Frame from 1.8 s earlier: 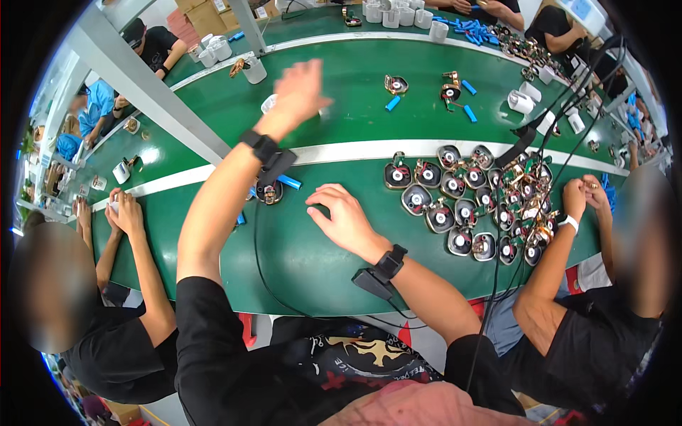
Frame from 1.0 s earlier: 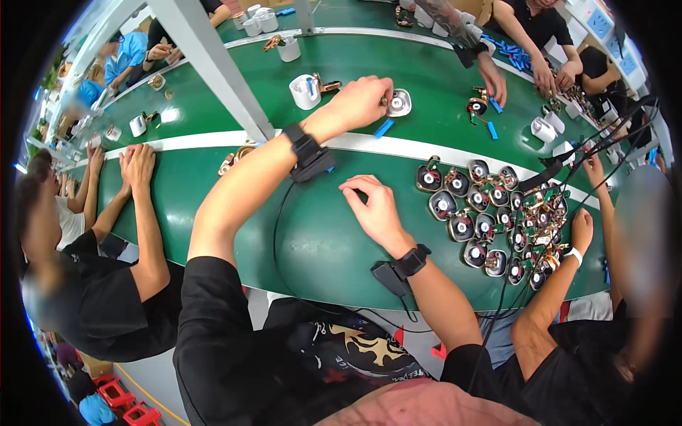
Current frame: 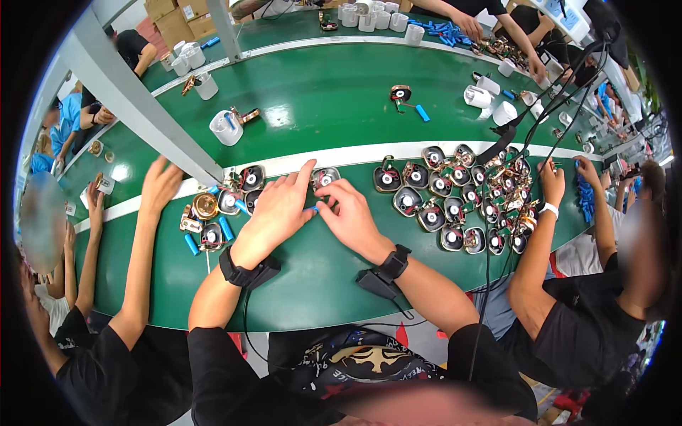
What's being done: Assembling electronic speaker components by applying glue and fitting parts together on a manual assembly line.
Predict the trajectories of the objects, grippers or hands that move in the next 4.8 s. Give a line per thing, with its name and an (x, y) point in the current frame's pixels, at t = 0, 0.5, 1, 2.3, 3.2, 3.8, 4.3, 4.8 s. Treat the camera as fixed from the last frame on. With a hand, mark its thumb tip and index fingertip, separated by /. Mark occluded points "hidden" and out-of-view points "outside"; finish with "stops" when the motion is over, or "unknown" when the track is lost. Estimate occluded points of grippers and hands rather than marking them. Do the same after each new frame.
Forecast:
speaker assembly with blue battery: (326, 178) (323, 175) (323, 174) (336, 177) (351, 177) (349, 177) (357, 167) (391, 167)
speaker assembly with blue battery: (401, 95) (401, 95) (401, 95) (359, 96) (297, 197) stops
white plastic speaker housing: (477, 97) (477, 97) (477, 97) (477, 97) (477, 97) (431, 93) (333, 137) (309, 234)
left hand: (309, 208)/(314, 158) (312, 213)/(315, 159) (316, 212)/(328, 167) (352, 102)/(361, 83) (325, 152)/(332, 133) (421, 106)/(414, 77) (321, 160)/(317, 108) (332, 254)/(324, 205)
right hand: (321, 202)/(320, 192) (320, 202)/(318, 193) (321, 198)/(323, 189) (316, 193)/(308, 197) (323, 194)/(316, 193) (320, 195)/(313, 195) (337, 184)/(329, 172) (352, 188)/(345, 169)

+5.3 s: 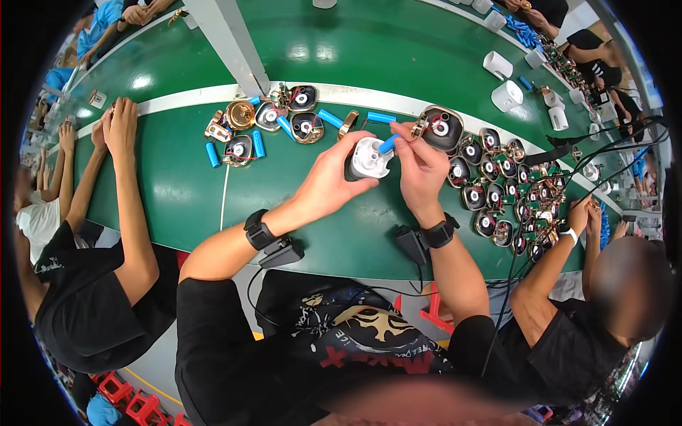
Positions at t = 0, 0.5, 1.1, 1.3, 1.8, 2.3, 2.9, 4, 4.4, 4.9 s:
speaker assembly with blue battery: (439, 127) (426, 125) (408, 130) (413, 129) (406, 143) (424, 37) hidden (334, 14) stops
speaker assembly with blue battery: (348, 125) (348, 125) (348, 125) (348, 125) (348, 125) (348, 125) (336, 134) (443, 141) (444, 139) (439, 144)
white plastic speaker housing: (369, 159) (373, 164) (372, 168) (369, 164) (367, 175) (382, 51) (316, 32) stops
white plastic speaker housing: (507, 96) (507, 96) (507, 96) (507, 96) (507, 96) (507, 96) (507, 96) (347, 132) (356, 165) (363, 176)
left hand: (376, 183)/(373, 138) (379, 189)/(377, 141) (382, 192)/(382, 145) (379, 189)/(377, 143) (377, 192)/(372, 149) (370, 66)/(373, 25) (391, 44)/(393, 9) (360, 160)/(347, 110) (358, 187)/(358, 142) (356, 195)/(346, 162)
right hand: (398, 141)/(394, 126) (389, 147)/(382, 136) (388, 149)/(381, 141) (375, 143)/(369, 131) (375, 141)/(359, 135) (388, 144)/(367, 138) (369, 134)/(370, 119) (400, 128)/(394, 111) (405, 128)/(408, 126) (401, 135)/(406, 135)

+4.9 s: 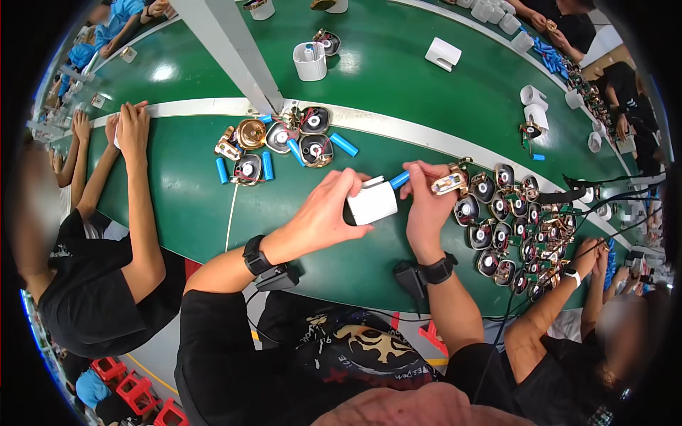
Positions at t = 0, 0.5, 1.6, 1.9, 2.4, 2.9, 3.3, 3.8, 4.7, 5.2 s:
speaker assembly with blue battery: (451, 181) (449, 179) (460, 169) (442, 145) (444, 158) (450, 159) (447, 160) (447, 158) (442, 158) (448, 159)
white plastic speaker housing: (372, 201) (360, 192) (398, 166) (400, 169) stops
left hand: (362, 224)/(354, 191) (358, 215)/(357, 169) (395, 177)/(378, 130) (403, 183)/(393, 136) (406, 189)/(396, 142) (406, 191)/(395, 149) (406, 195)/(396, 151) (406, 196)/(397, 150) (407, 198)/(402, 154) (407, 198)/(402, 155)
right hand: (413, 167)/(418, 167) (411, 165)/(417, 164) (417, 147)/(427, 151) (409, 148)/(417, 146) (426, 150)/(425, 146) (428, 153)/(426, 152) (430, 151)/(420, 158) (432, 151)/(421, 161) (421, 168)/(420, 166) (422, 172)/(423, 166)

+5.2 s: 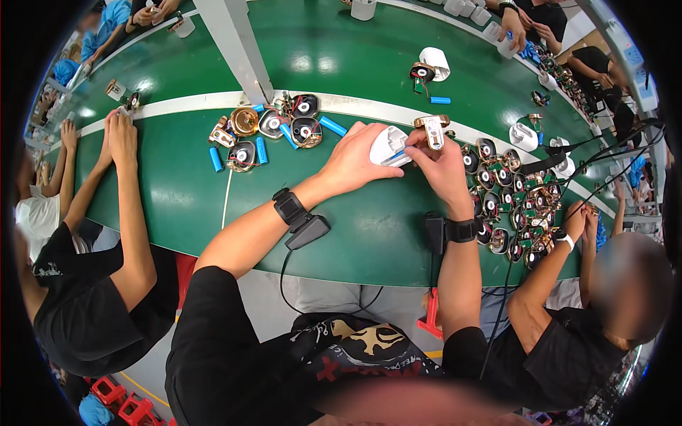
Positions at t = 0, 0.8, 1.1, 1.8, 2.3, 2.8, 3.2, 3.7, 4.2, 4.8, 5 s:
speaker assembly with blue battery: (433, 129) (429, 127) (411, 117) (398, 114) (397, 120) (300, 47) (267, 48) (179, 63) stops
white plastic speaker housing: (390, 147) (385, 140) (380, 138) (372, 135) (377, 118) (259, 71) (217, 61) stops
white plastic speaker housing: (435, 63) (435, 63) (435, 63) (435, 63) (435, 63) (435, 63) (435, 63) (376, 3) (316, 74) (381, 140) (390, 154)
speaker assembly with blue battery: (422, 73) (422, 73) (422, 73) (422, 73) (422, 73) (422, 73) (422, 73) (422, 73) (358, 81) (420, 86) (462, 98)
left hand: (397, 176)/(389, 136) (395, 167)/(382, 126) (392, 164)/(380, 123) (388, 156)/(379, 121) (375, 127)/(355, 86) (283, 48)/(273, 32) (363, 39)/(376, 20) (389, 9)/(378, 1) (318, 54)/(341, 58) (375, 146)/(371, 116) (390, 159)/(390, 128)
right hand: (409, 150)/(409, 144) (405, 140)/(405, 131) (396, 148)/(397, 130) (378, 152)/(389, 135) (393, 140)/(390, 133) (387, 134)/(378, 135) (388, 140)/(380, 141) (376, 106)/(379, 98) (375, 93)/(371, 93) (414, 95)/(398, 86) (418, 101)/(414, 84)

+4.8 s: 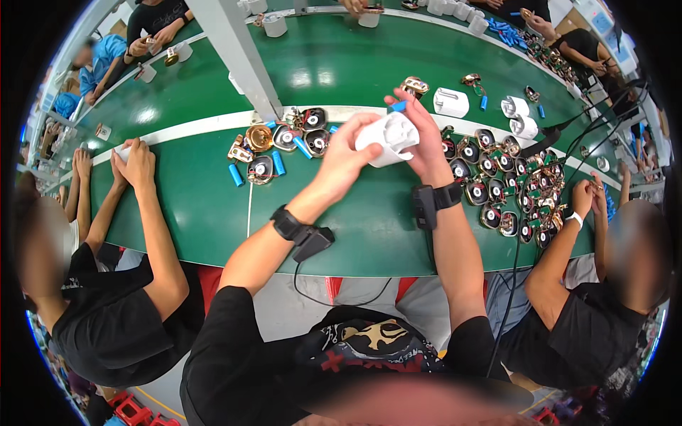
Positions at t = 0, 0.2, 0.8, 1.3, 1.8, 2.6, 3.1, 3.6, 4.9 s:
white plastic speaker housing: (388, 140) (398, 151) (396, 141) (398, 142) (381, 155) (315, 62) (300, 64) stops
speaker assembly with blue battery: (413, 88) (453, 95) (439, 117) (430, 116) (358, 134) (305, 49) (297, 52) stops
white plastic speaker housing: (451, 102) (451, 102) (451, 102) (451, 102) (451, 102) (451, 102) (399, 89) (409, 138) (409, 149)
speaker assembly with blue battery: (472, 81) (472, 81) (472, 81) (472, 81) (472, 81) (472, 81) (472, 81) (428, 70) (428, 111)
left hand: (383, 147)/(376, 120) (398, 158)/(395, 129) (392, 149)/(387, 122) (390, 150)/(392, 125) (396, 160)/(402, 147) (323, 64)/(302, 40) (401, 118)/(396, 69) (419, 148)/(428, 110) (403, 168)/(406, 128)
right hand: (412, 97)/(397, 90) (417, 101)/(412, 87) (411, 119)/(409, 110) (405, 130)/(403, 119) (411, 144)/(402, 130) (397, 142)/(390, 143) (452, 74)/(453, 82) (461, 76)/(459, 78) (411, 136)/(408, 133)

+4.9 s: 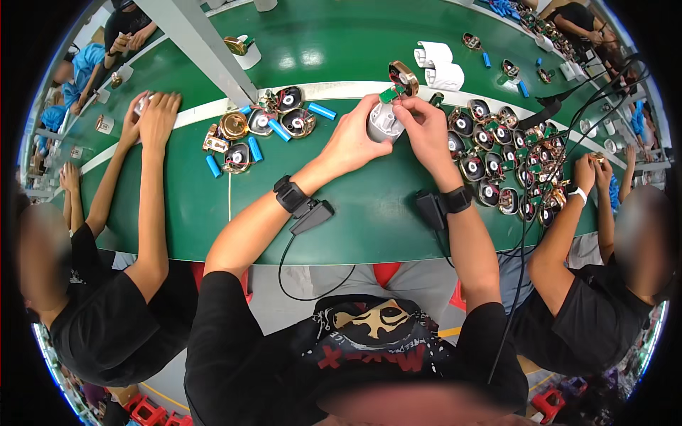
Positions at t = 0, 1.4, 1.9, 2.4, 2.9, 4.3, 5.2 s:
white plastic speaker housing: (385, 122) (230, 64) stops
speaker assembly with blue battery: (402, 79) (239, 60) stops
white plastic speaker housing: (444, 77) (409, 71) (346, 129) (378, 163) (357, 151) (355, 130) (354, 131)
speaker assembly with blue battery: (298, 122) (298, 122) (298, 122) (298, 122) (296, 121) (404, 110) (374, 110)
left hand: (387, 145)/(388, 103) (329, 58)/(307, 26) (373, 142)/(343, 98) (385, 173)/(375, 132) (359, 173)/(357, 132) (366, 151)/(342, 112) (369, 147)/(340, 124)
right hand: (393, 111)/(391, 108) (409, 76)/(422, 53) (369, 147)/(377, 128) (353, 106)/(346, 109) (329, 112)/(317, 102) (379, 116)/(382, 102) (366, 119)/(361, 110)

